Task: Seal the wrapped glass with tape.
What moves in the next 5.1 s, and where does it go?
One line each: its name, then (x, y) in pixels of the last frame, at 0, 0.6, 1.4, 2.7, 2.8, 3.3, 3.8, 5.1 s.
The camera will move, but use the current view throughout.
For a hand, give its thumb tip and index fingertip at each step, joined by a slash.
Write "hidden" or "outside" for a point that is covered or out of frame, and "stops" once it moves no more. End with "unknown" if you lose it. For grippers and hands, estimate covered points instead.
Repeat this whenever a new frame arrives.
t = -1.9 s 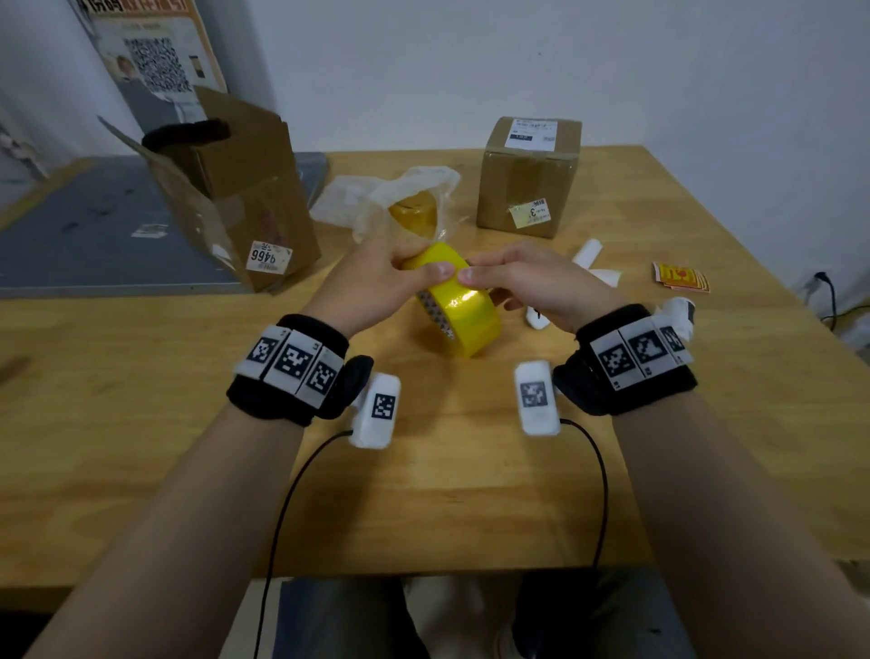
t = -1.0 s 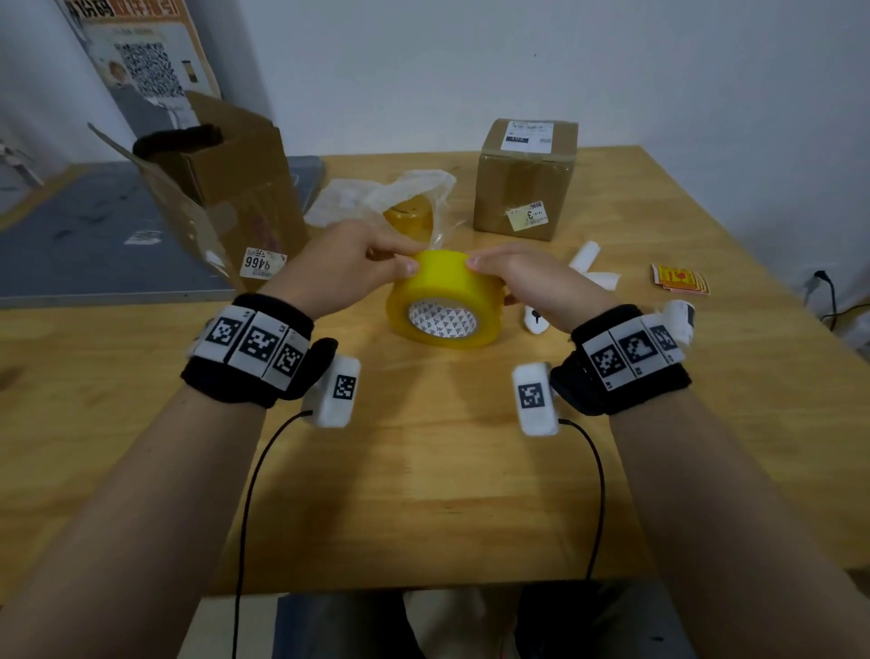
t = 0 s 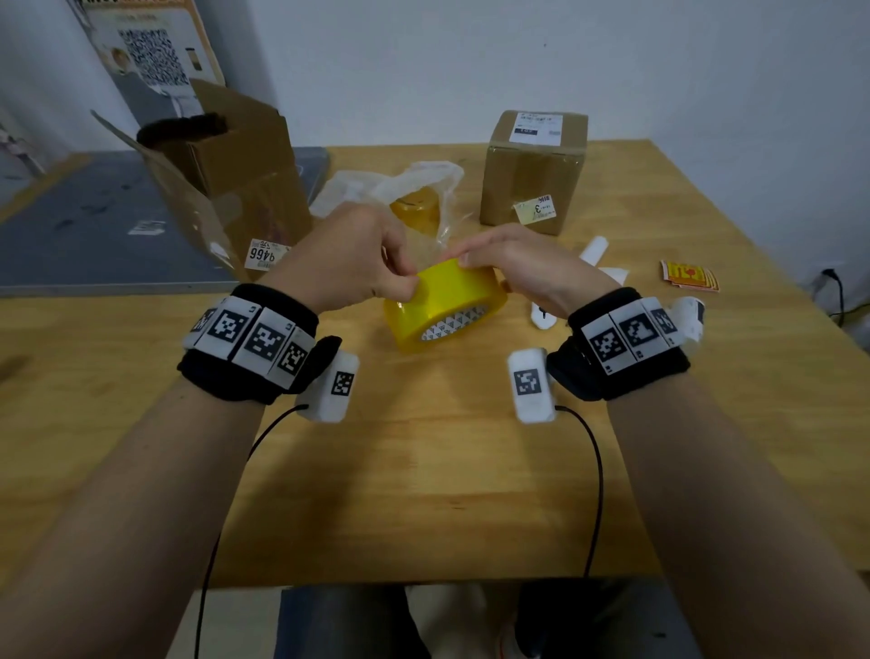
left hand: (408, 289)/(406, 287) (415, 264)/(412, 264) (407, 252)/(414, 257) (406, 251)/(410, 250) (406, 251)/(411, 252) (400, 251)/(404, 255) (388, 259)/(390, 270) (396, 258)/(400, 259)
right hand: (461, 260)/(437, 260) (456, 239)/(439, 244) (453, 235)/(436, 248) (447, 233)/(448, 266) (449, 233)/(451, 266) (448, 233)/(452, 257) (438, 236)/(439, 269) (444, 240)/(439, 267)

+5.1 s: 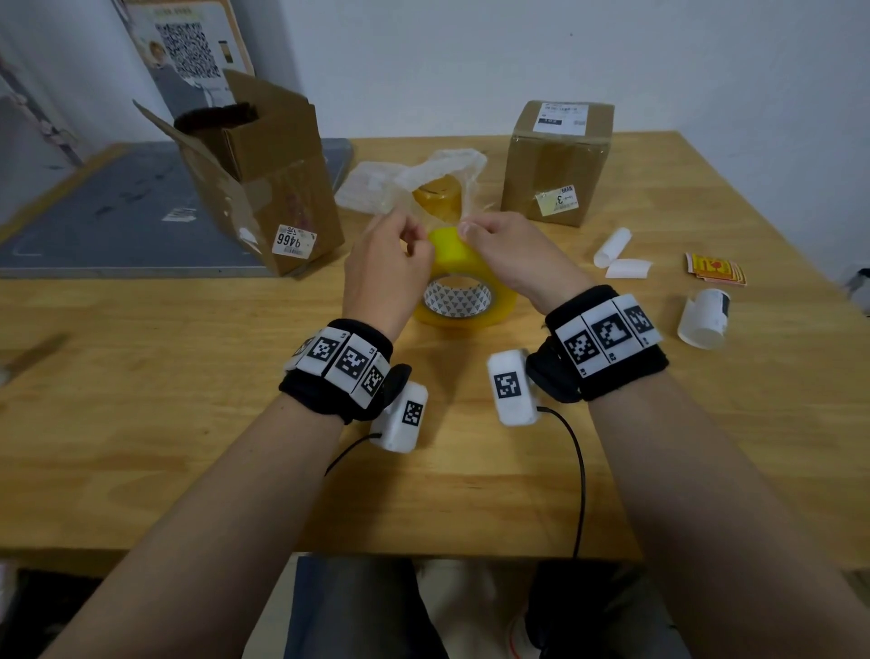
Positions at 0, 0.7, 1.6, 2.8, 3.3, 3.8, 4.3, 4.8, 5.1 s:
left hand: (418, 243)/(423, 244) (415, 246)/(422, 235) (433, 251)/(434, 249) (439, 236)/(438, 244) (429, 245)/(437, 241) (437, 239)/(443, 233) (437, 235)/(441, 239) (426, 237)/(431, 233) (434, 234)/(439, 237)
right hand: (467, 226)/(460, 253) (466, 224)/(448, 232) (472, 226)/(452, 229) (474, 226)/(454, 231) (480, 225)/(459, 234) (489, 216)/(469, 219) stops

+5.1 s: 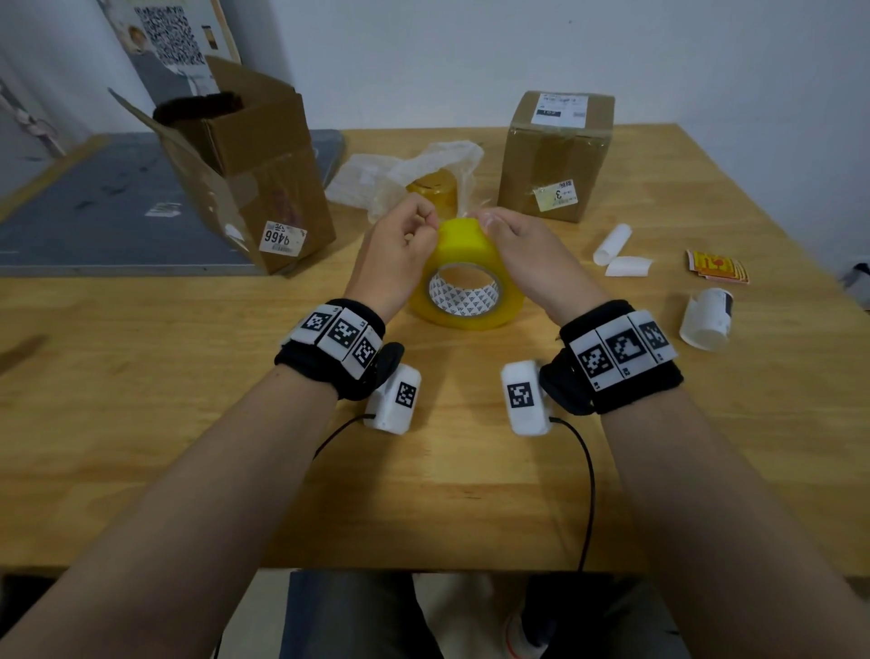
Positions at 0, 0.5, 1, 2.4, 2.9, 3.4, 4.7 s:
left hand: (429, 232)/(434, 235) (433, 233)/(439, 222) (439, 238)/(437, 237) (422, 254)/(423, 251) (431, 241)/(429, 242) (426, 218)/(422, 218) (411, 253)/(413, 248)
right hand: (486, 213)/(461, 217) (485, 217)/(462, 224) (486, 223)/(460, 229) (447, 279)/(459, 240) (447, 276)/(464, 231) (447, 276)/(460, 242) (441, 279)/(457, 248)

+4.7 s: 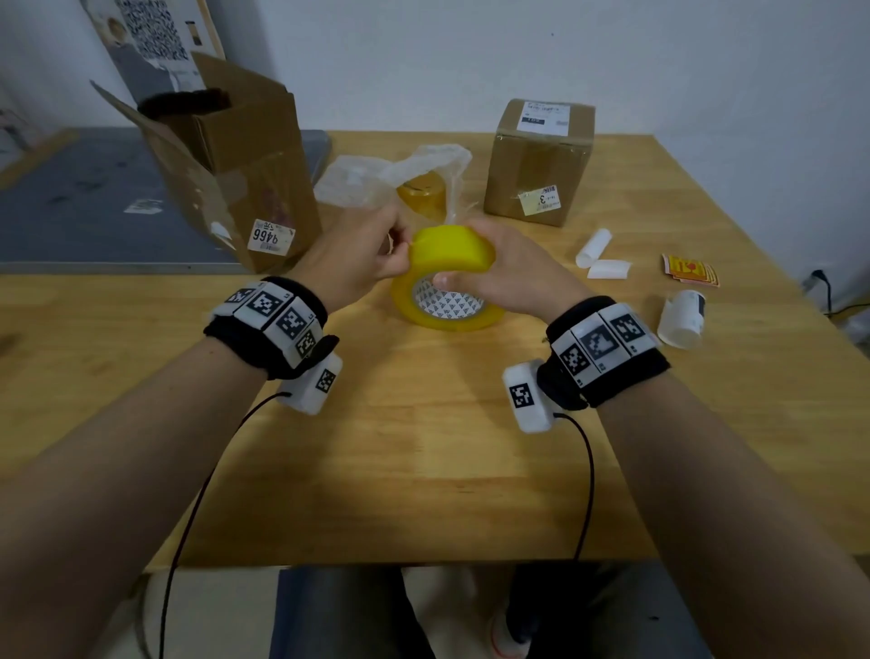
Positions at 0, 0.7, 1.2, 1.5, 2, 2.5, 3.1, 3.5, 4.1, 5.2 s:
yellow packing tape roll: (449, 279) (448, 287) (444, 289) (442, 296) (451, 297) (452, 304) (470, 288) (470, 284) (475, 282) (469, 270)
left hand: (402, 253)/(404, 248) (398, 250)/(407, 241) (391, 251)/(387, 257) (387, 253)/(390, 263) (393, 265)/(394, 269) (389, 287)/(386, 286) (400, 257)/(411, 250) (404, 253)/(401, 264) (398, 252)/(407, 260) (392, 243)/(396, 254)
right hand: (433, 278)/(447, 249) (436, 279)/(443, 245) (424, 276)/(439, 236) (432, 276)/(439, 256) (448, 273)/(450, 253) (445, 284)/(450, 267) (468, 261)/(467, 238) (467, 261)/(471, 237) (474, 251)/(478, 239) (474, 233)/(479, 236)

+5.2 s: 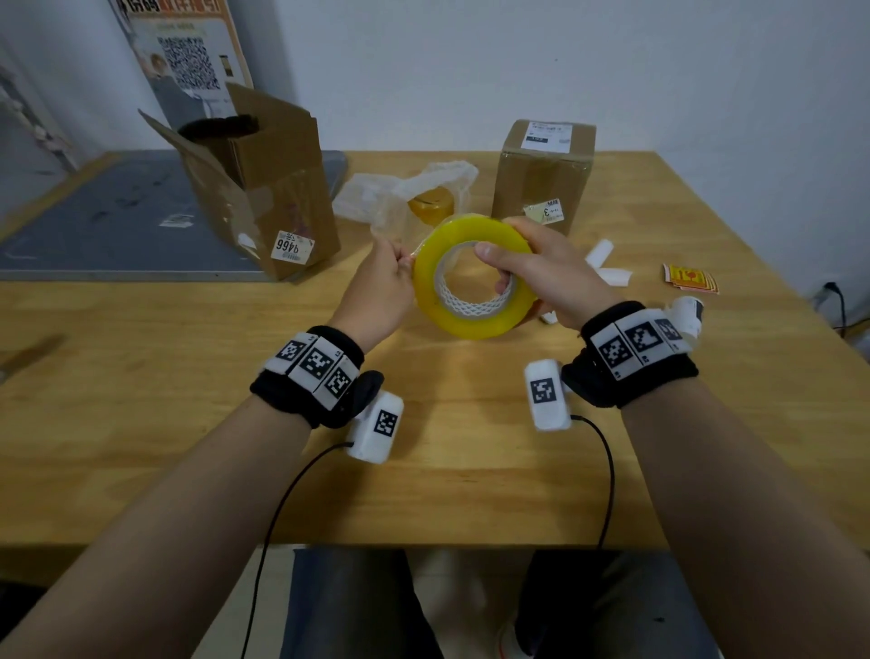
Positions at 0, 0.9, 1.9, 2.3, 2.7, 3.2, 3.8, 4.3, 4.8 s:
yellow packing tape roll: (474, 276) (495, 251) (498, 252) (506, 239) (499, 244) (506, 269) (500, 272) (483, 289) (483, 252)
left hand: (403, 251)/(407, 261) (424, 245)/(433, 247) (413, 246)/(434, 243) (435, 250)/(446, 255) (431, 258)/(432, 264) (399, 217)/(405, 226) (390, 125)/(397, 142) (424, 250)/(419, 262) (399, 151)/(392, 167)
right hand: (479, 241)/(484, 244) (508, 213)/(508, 217) (507, 218)/(514, 227) (520, 207)/(521, 217) (514, 211)/(510, 217) (503, 249)/(514, 231) (475, 277)/(492, 220) (467, 295)/(480, 246) (474, 250)/(485, 225)

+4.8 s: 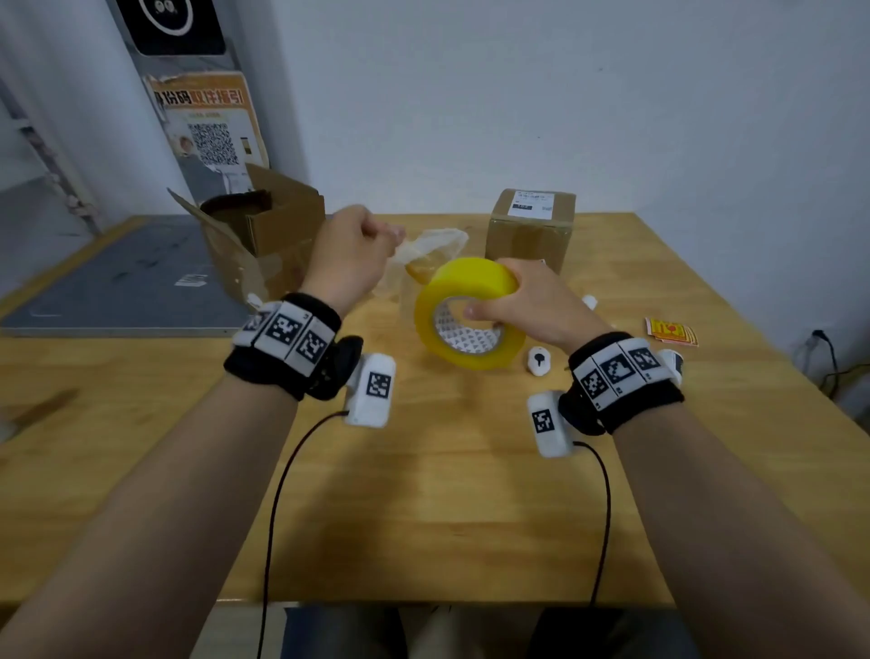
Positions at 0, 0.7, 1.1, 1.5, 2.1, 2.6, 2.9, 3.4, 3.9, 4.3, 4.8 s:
yellow packing tape roll: (470, 312) (520, 285) (525, 299) (518, 307) (527, 288) (510, 241) (495, 224) (499, 263) (526, 273) (516, 293) (511, 300)
left hand: (395, 226)/(388, 240) (382, 169)/(396, 187) (392, 217)/(396, 224) (388, 231)/(390, 239) (395, 164)/(405, 180) (386, 164)/(377, 180) (377, 197)/(365, 193) (409, 249)/(386, 235) (418, 232)/(393, 210) (407, 248)/(395, 222) (417, 246)/(387, 252)
right hand: (462, 311)/(471, 289) (498, 268)/(519, 236) (501, 285)/(519, 260) (489, 297)/(503, 269) (505, 273)/(521, 248) (479, 219)/(502, 197) (458, 200)/(485, 187) (466, 242)/(491, 217) (493, 252)/(517, 231) (485, 279)/(502, 251) (482, 289)/(497, 257)

